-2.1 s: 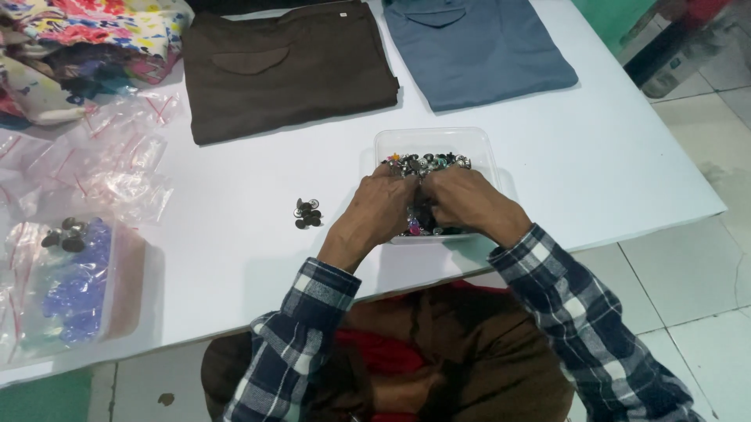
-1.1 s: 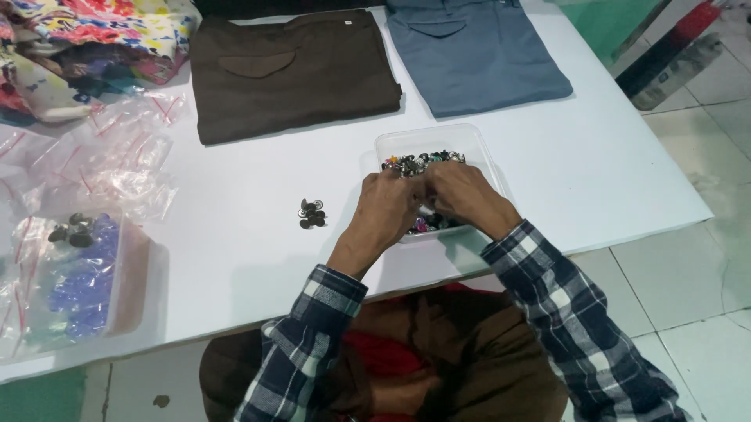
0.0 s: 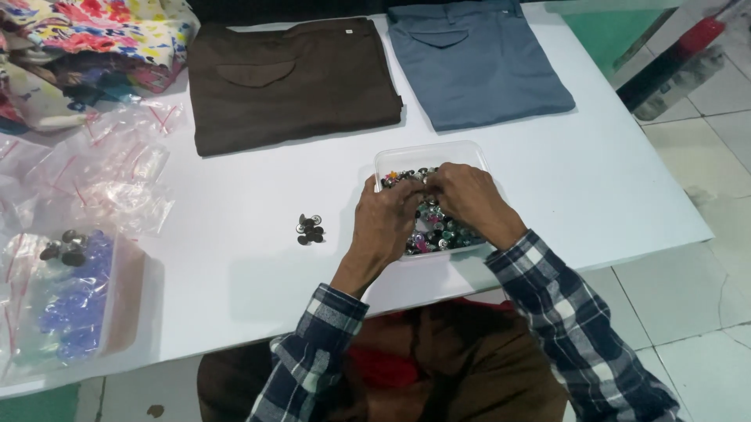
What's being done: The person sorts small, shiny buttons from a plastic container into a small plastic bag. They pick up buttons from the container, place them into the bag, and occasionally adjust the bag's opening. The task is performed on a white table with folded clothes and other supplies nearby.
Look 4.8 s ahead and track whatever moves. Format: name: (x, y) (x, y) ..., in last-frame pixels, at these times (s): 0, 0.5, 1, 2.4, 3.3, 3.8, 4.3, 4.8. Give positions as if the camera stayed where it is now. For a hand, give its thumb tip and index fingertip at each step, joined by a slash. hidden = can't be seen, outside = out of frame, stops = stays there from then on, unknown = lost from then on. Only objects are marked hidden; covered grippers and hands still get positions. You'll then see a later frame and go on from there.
shiny metal button: (425, 184) (424, 194) (421, 196) (308, 244) hidden hidden hidden hidden
left hand: (417, 199)/(425, 190) (418, 199)/(425, 190) (422, 191)/(424, 181) (298, 253)/(285, 235) (281, 265)/(270, 245) (223, 271)/(207, 242) (233, 293)/(208, 255) (149, 222)/(154, 212)
right hand: (433, 196)/(436, 186) (431, 201)/(424, 193) (429, 203)/(428, 188) (313, 249)/(316, 231) (305, 243)/(308, 231) (142, 227)/(144, 202) (171, 205)/(167, 198) (162, 200)/(165, 194)

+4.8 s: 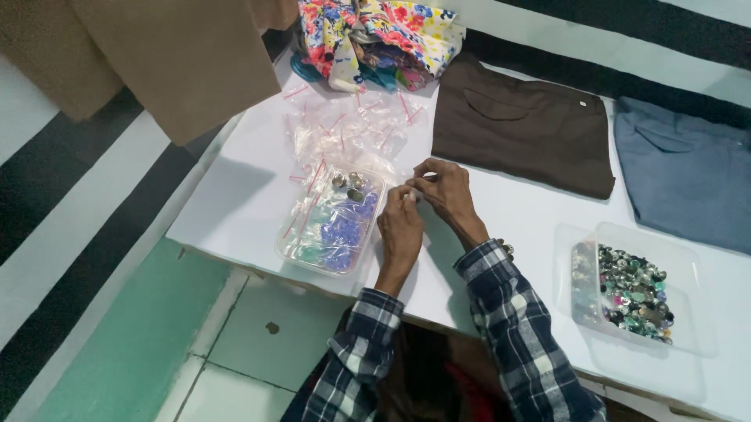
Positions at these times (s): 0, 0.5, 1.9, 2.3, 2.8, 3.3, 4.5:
small clear zip bag: (408, 188) (438, 202) (552, 274) (576, 276) (568, 261) (554, 261) (565, 272)
left hand: (410, 195)/(411, 189) (441, 196)/(434, 184) (545, 261)/(544, 257) (586, 274)/(579, 260) (553, 256)/(557, 253) (550, 265)/(558, 251) (561, 274)/(566, 270)
right hand: (412, 181)/(415, 177) (461, 227)/(462, 230) (575, 274)/(570, 265) (583, 264)/(585, 263) (584, 268)/(585, 262) (577, 271)/(562, 271) (586, 279)/(567, 275)

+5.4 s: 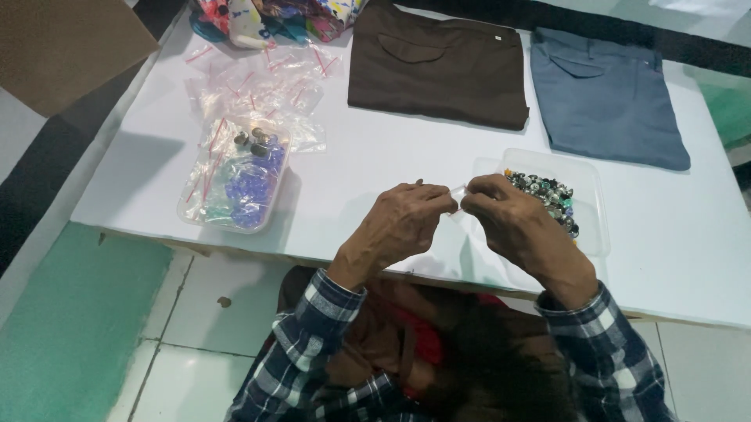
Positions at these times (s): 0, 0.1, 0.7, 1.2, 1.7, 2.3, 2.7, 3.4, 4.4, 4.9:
small clear zip bag: (458, 200) (458, 203) (395, 186) (394, 186) (399, 184) (399, 187) (398, 187) (397, 188) (415, 190) (416, 198)
left hand: (437, 208)/(462, 201) (432, 219)/(461, 202) (387, 190)/(393, 184) (387, 194)/(390, 183) (394, 191)/(393, 182) (390, 189)/(395, 180) (388, 190)/(392, 179) (388, 190)/(392, 181) (405, 189)/(409, 182) (412, 189)/(413, 185)
right hand: (472, 209)/(461, 211) (475, 210)/(465, 212) (447, 206)/(439, 188) (430, 208)/(426, 200) (434, 190)/(437, 181) (429, 194)/(427, 187) (425, 208)/(424, 198) (421, 200)/(419, 184) (444, 186)/(449, 180) (421, 188)/(424, 183)

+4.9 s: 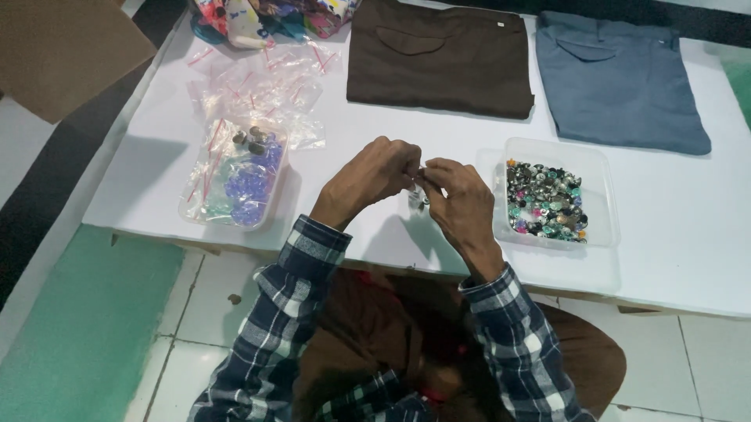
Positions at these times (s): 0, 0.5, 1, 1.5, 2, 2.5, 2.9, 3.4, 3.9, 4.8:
small clear zip bag: (414, 191) (391, 185) stops
bunch of dark metal buttons: (421, 199) (418, 191) (423, 195) (423, 195) (423, 195) (421, 193) (397, 190) stops
left hand: (410, 182)/(410, 178) (378, 181)/(383, 174) (386, 179)/(389, 172) (393, 176)/(391, 172) (388, 178)/(386, 173) (386, 177)/(385, 173) (386, 180)/(385, 174) (390, 181)/(390, 174) (386, 180)/(386, 172) (384, 180)/(384, 173)
right hand: (418, 180)/(420, 175) (425, 188)/(413, 170) (420, 168)/(419, 155) (407, 175)/(405, 165) (440, 193)/(436, 187) (422, 207)/(425, 200) (418, 196)/(414, 188) (405, 178)/(404, 158) (430, 197)/(429, 190) (431, 193)/(429, 180)

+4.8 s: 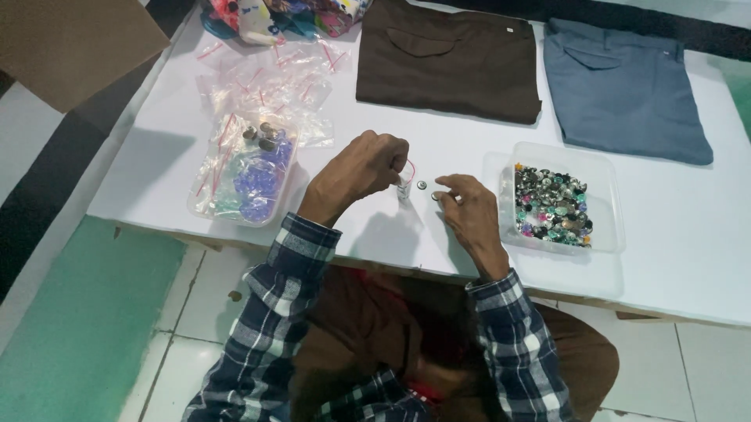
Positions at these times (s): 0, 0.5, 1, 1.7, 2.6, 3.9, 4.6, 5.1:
small clear zip bag: (404, 183) (406, 189) (400, 185) (403, 183) (427, 199) (418, 204) (319, 161) (271, 159)
bunch of dark metal buttons: (402, 191) (407, 196) (400, 193) (403, 193) (424, 210) (415, 212) (318, 161) (271, 159)
left hand: (392, 179)/(393, 172) (399, 183)/(400, 175) (388, 182)/(389, 175) (396, 181)/(395, 175) (430, 200)/(423, 184) (420, 198)/(423, 194) (262, 134)/(268, 139) (226, 151)/(224, 156)
right hand: (438, 194)/(437, 180) (419, 178)/(419, 168) (419, 185)/(418, 181) (414, 183)/(408, 172) (457, 198)/(450, 167) (421, 190)/(422, 187) (317, 162)/(321, 149) (271, 155)/(275, 147)

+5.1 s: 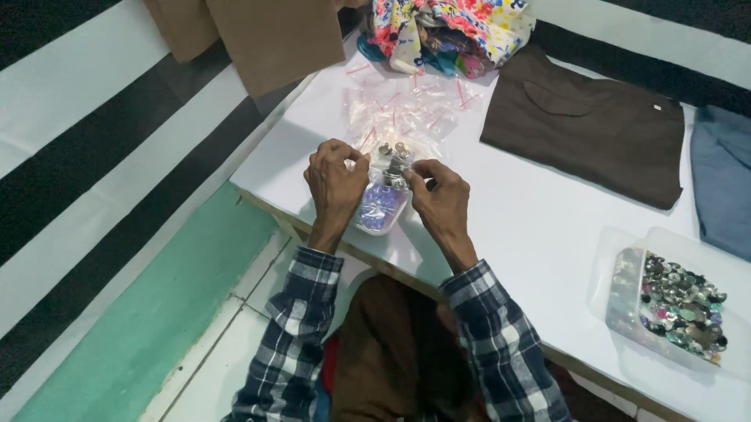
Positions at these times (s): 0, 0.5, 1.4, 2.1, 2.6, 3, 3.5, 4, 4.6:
bunch of dark metal buttons: (394, 176) (388, 172) (383, 178) (376, 174) stops
left hand: (367, 160)/(362, 163) (359, 163)/(369, 142) (369, 157)/(374, 150) (436, 158)/(443, 150) (630, 284)/(689, 264) (632, 275)/(637, 276) (641, 282)/(642, 280) (681, 277)/(693, 279) (673, 288)/(695, 288)
right hand: (406, 174)/(411, 167) (387, 196)/(389, 172) (387, 200)/(393, 172) (539, 227)/(555, 207) (680, 286)/(662, 263) (671, 304)/(672, 299) (695, 299)/(678, 280) (706, 289)/(696, 275) (723, 284)/(715, 276)

